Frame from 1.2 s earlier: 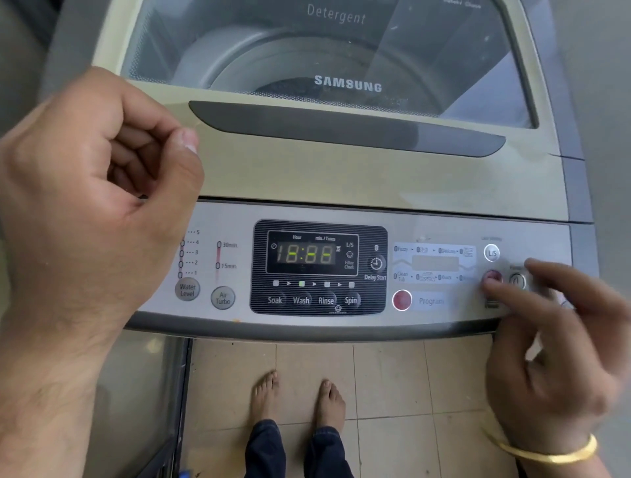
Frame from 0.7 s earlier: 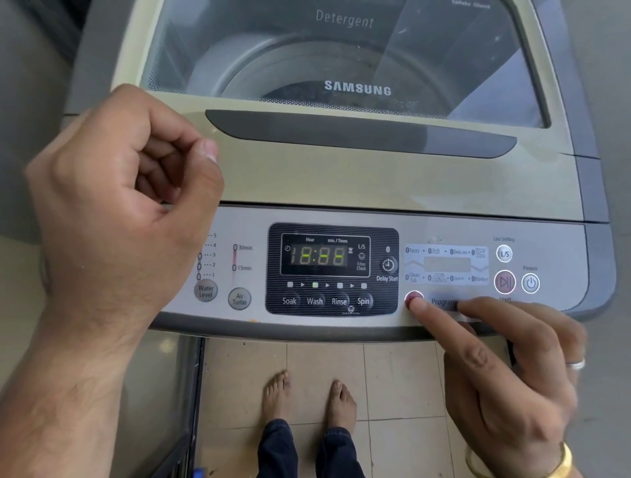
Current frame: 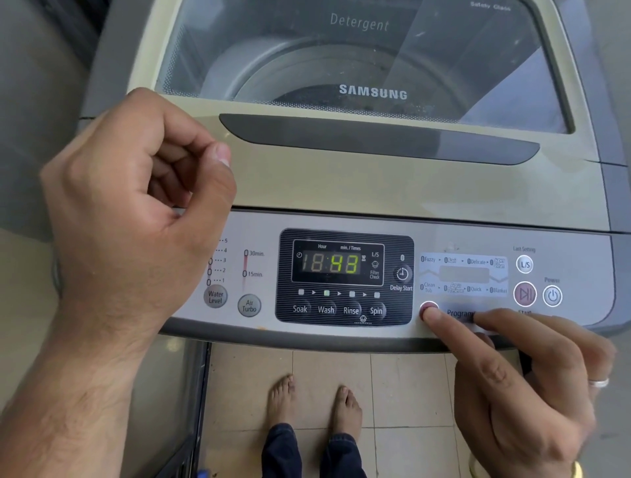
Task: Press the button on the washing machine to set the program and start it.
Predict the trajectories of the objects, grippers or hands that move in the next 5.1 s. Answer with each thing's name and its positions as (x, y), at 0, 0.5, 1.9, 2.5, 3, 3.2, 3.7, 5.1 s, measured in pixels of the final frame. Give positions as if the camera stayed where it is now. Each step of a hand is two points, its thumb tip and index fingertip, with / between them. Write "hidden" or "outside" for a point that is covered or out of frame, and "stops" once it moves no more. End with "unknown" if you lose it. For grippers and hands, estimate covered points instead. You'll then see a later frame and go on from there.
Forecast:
left hand: (210, 148)/(200, 164) (233, 155)/(210, 193) (184, 124)/(196, 182) (150, 112)/(187, 181) (155, 114)/(188, 181) (156, 115)/(190, 180) (157, 116)/(187, 183) (172, 110)/(200, 187)
right hand: (475, 322)/(438, 311) (483, 319)/(446, 304) (382, 370)/(341, 335) (261, 351)/(236, 283) (266, 347)/(238, 284) (276, 352)/(243, 284) (336, 356)/(343, 313) (401, 346)/(467, 299)

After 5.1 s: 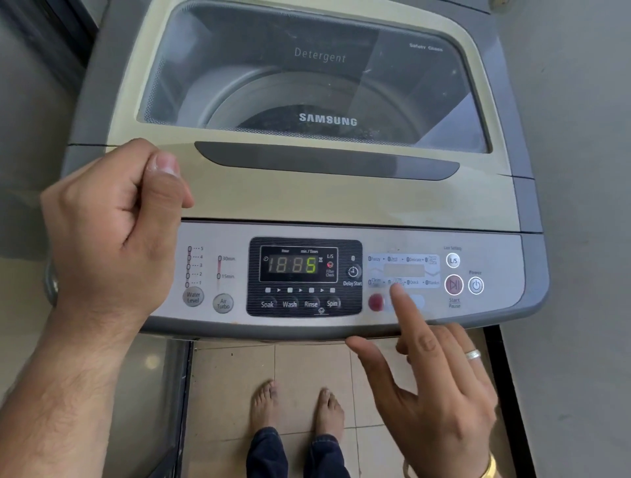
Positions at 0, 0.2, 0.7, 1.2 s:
right hand: (356, 333)/(406, 290) (383, 332)/(459, 282) (383, 331)/(452, 281) (378, 336)/(446, 285)

